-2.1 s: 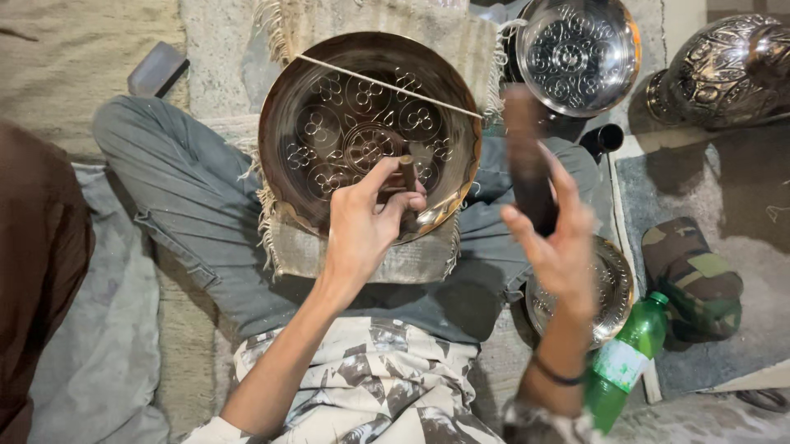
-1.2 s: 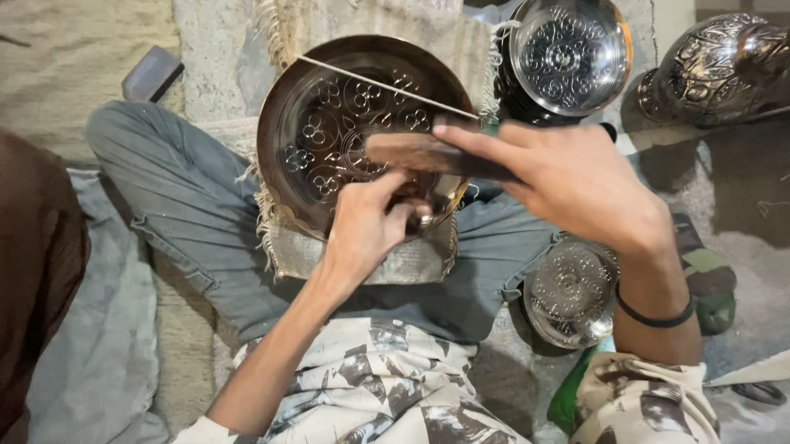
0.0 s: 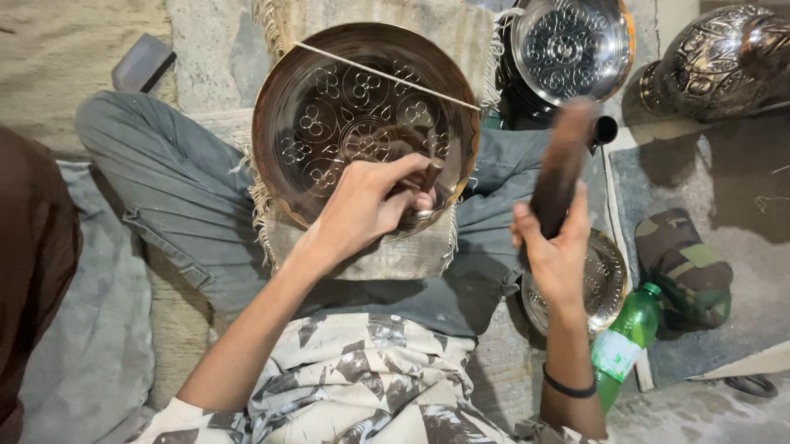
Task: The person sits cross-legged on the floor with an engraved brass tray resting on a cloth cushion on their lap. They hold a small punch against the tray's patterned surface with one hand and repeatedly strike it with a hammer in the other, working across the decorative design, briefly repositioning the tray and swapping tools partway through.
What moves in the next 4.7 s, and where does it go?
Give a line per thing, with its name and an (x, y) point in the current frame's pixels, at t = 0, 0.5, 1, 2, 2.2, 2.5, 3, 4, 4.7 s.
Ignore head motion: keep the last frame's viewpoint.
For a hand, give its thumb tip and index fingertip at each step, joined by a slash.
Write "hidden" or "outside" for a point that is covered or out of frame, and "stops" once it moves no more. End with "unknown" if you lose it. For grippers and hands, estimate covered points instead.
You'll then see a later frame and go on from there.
wooden mallet stick: (558, 179) (496, 129) (473, 59) (526, 181) (495, 189) (519, 165) (437, 162) (450, 159) (470, 202)
small metal punch: (431, 176) (428, 181) (403, 178) (443, 207) (442, 208) (423, 185) (406, 194) (408, 193) (418, 203)
left hand: (414, 197)/(431, 174) (413, 203)/(431, 169) (397, 199)/(403, 169) (396, 224)/(435, 205) (397, 224)/(434, 204) (414, 205)/(426, 179) (402, 208)/(413, 184) (400, 215)/(413, 189) (406, 225)/(418, 203)
right hand: (514, 205)/(549, 161) (511, 165)/(520, 122) (484, 129)/(464, 89) (488, 221)/(507, 159) (490, 221)/(502, 161) (509, 193)/(545, 131) (477, 184)/(468, 115) (483, 185)/(481, 124) (476, 231)/(494, 178)

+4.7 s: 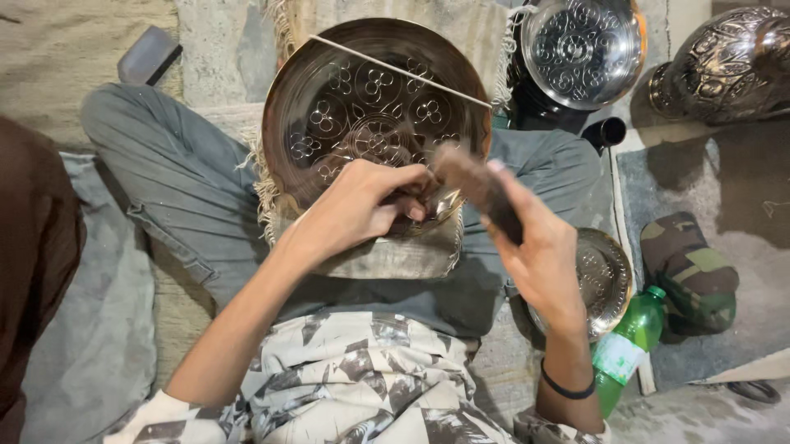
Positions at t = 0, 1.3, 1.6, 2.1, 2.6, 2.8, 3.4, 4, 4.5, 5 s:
wooden mallet stick: (480, 192) (430, 123) (490, 77) (616, 146) (467, 206) (467, 212) (570, 171) (447, 157) (464, 139) (497, 143)
small metal punch: (428, 192) (398, 182) (407, 182) (440, 202) (433, 220) (433, 221) (433, 197) (407, 189) (400, 185) (422, 200)
left hand: (415, 215)/(429, 193) (389, 205)/(398, 181) (393, 203)/(405, 173) (402, 220)/(434, 196) (393, 229)/(440, 207) (390, 233)/(440, 213) (406, 213)/(433, 188) (399, 212)/(410, 183) (391, 203)/(403, 177) (402, 220)/(425, 196)
right hand: (486, 222)/(506, 168) (483, 152)/(441, 78) (481, 141)/(475, 80) (517, 189)/(597, 136) (497, 220)/(517, 175) (487, 240)/(505, 187) (510, 215)/(532, 190) (487, 189)/(494, 142) (501, 178)/(514, 136) (499, 198)/(522, 153)

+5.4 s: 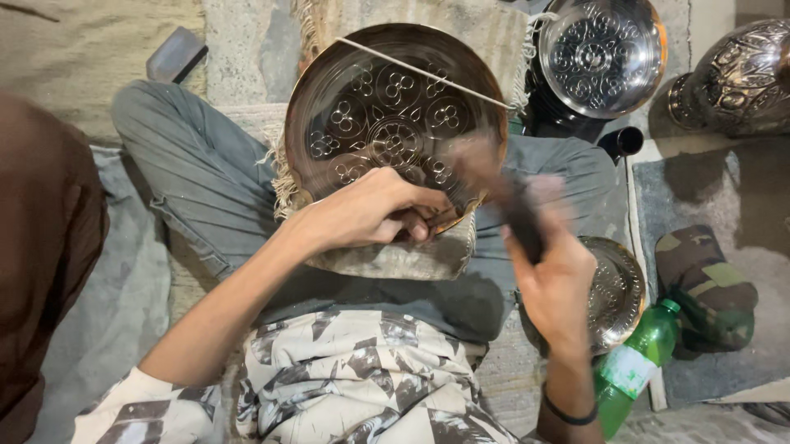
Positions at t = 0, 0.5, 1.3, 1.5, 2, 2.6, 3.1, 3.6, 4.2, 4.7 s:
wooden mallet stick: (500, 195) (551, 180) (441, 154) (438, 165) (446, 173) (533, 199) (532, 199) (513, 192) (426, 167) (440, 176)
small metal punch: (442, 217) (439, 196) (413, 188) (402, 187) (413, 196) (440, 215) (438, 205) (432, 211) (383, 194) (400, 196)
left hand: (404, 226)/(438, 214) (416, 217)/(438, 189) (394, 212)/(415, 181) (387, 203)/(400, 173) (396, 207)/(413, 188) (398, 222)/(437, 204) (402, 222)/(434, 199) (388, 221)/(427, 204) (374, 207)/(387, 184) (380, 208)/(403, 176)
right hand: (504, 232)/(548, 178) (531, 210)/(594, 164) (492, 188)/(473, 116) (500, 182)/(462, 116) (487, 192)/(478, 127) (489, 241)/(528, 192) (498, 245)/(551, 193) (499, 232)/(555, 181) (488, 183)/(445, 114) (482, 196)/(468, 127)

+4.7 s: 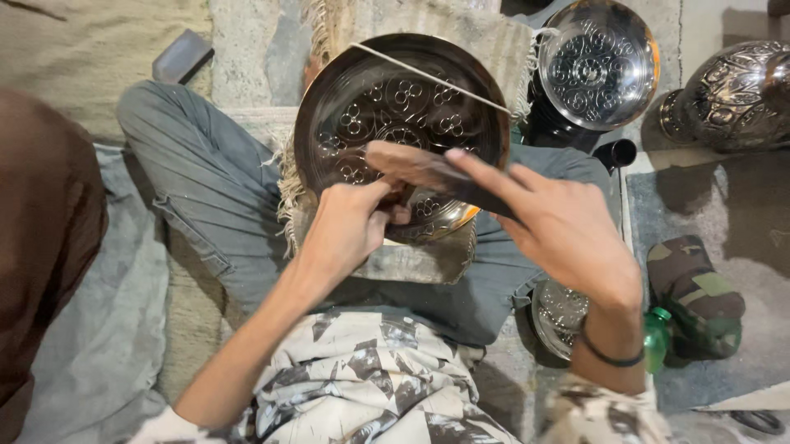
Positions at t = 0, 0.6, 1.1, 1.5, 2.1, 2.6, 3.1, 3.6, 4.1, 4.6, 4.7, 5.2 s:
engraved brass tray: (402, 138) (402, 138) (402, 138) (402, 138) (402, 138) (402, 138) (400, 137) (386, 136) (393, 131) stops
wooden mallet stick: (442, 178) (512, 211) (548, 200) (471, 217) (426, 118) (371, 162) (571, 147) (553, 91) (567, 127) (563, 157) (545, 145) (472, 172)
small metal punch: (402, 197) (433, 217) (435, 210) (426, 212) (395, 185) (364, 197) (313, 192) (307, 196) (398, 192) (425, 186) (423, 187) (428, 194)
left hand: (383, 208)/(406, 178) (407, 230)/(432, 208) (414, 227)/(436, 202) (390, 227)/(434, 204) (376, 208)/(389, 186) (361, 214)/(366, 191) (338, 203)/(329, 188) (334, 211)/(326, 197) (404, 212)/(403, 180) (413, 213)/(424, 184) (411, 211)/(423, 183) (417, 214)/(428, 185)
right hand: (482, 198)/(470, 132) (477, 249)/(512, 190) (504, 248)/(559, 197) (491, 245)/(539, 196) (471, 194)/(443, 121) (461, 160)/(374, 122) (491, 179)/(552, 153) (487, 144)/(528, 108) (511, 166)/(548, 148) (525, 207)/(552, 172) (534, 191)/(571, 145) (494, 206)/(516, 136)

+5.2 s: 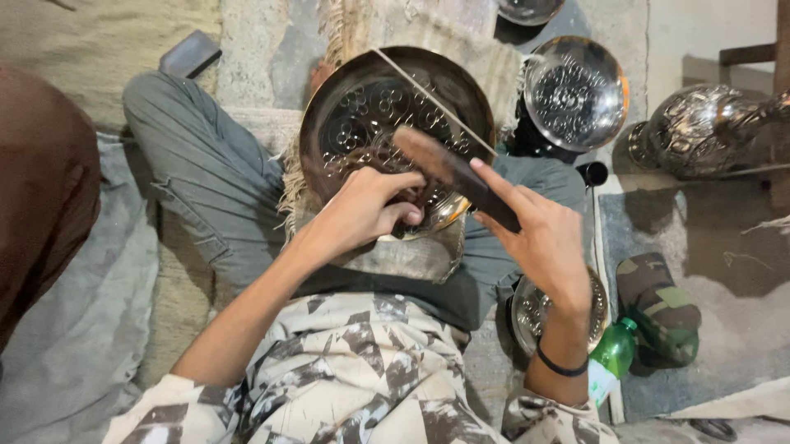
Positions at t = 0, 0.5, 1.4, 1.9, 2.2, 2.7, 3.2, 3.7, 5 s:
wooden mallet stick: (458, 178) (515, 191) (462, 186) (423, 129) (404, 143) (449, 168) (518, 196) (550, 180) (410, 158)
small metal punch: (421, 195) (436, 215) (431, 207) (389, 192) (386, 189) (416, 201) (436, 214) (437, 211) (391, 187)
left hand: (411, 212)/(421, 188) (406, 222)/(443, 203) (407, 219)/(429, 194) (388, 209)/(392, 189) (391, 210)/(385, 192) (405, 216)/(425, 191) (408, 227)/(437, 208) (395, 220)/(431, 205) (382, 200)/(391, 174)
right hand: (474, 207)/(494, 151) (477, 235)/(505, 193) (484, 220)/(504, 174) (457, 167)/(445, 100) (463, 185)/(422, 122) (470, 209)/(483, 146) (483, 239)/(523, 191) (500, 224)/(558, 186) (457, 187)/(430, 122)

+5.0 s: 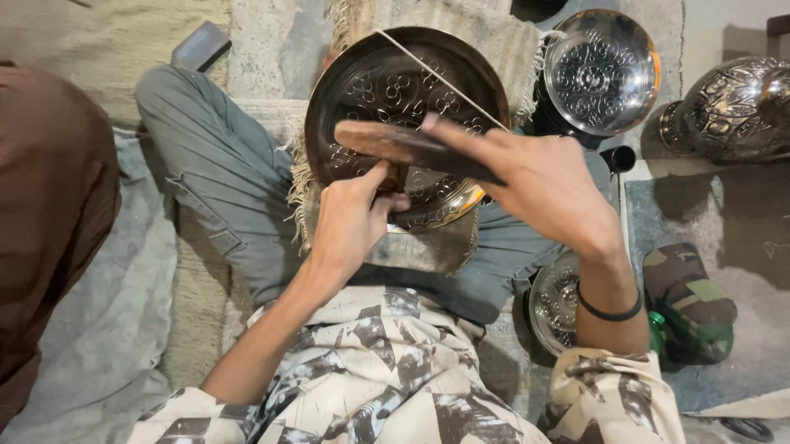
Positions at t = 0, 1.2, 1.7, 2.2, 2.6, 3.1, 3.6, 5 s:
wooden mallet stick: (417, 149) (506, 195) (532, 170) (459, 115) (455, 119) (533, 179) (468, 204) (399, 140)
small metal punch: (399, 179) (439, 200) (437, 200) (405, 180) (407, 177) (438, 197) (429, 196) (387, 176)
left hand: (390, 192)/(398, 165) (407, 212)/(436, 191) (393, 206)/(430, 193) (394, 194)/(406, 176) (390, 194)/(406, 172) (413, 211)/(431, 192) (404, 212)/(432, 201) (385, 193)/(386, 172)
right hand: (466, 178)/(436, 111) (484, 239)/(527, 190) (491, 218)/(528, 170) (477, 188)/(459, 127) (480, 175)/(495, 99) (491, 233)/(532, 181) (479, 246)/(507, 193) (463, 174)/(419, 101)

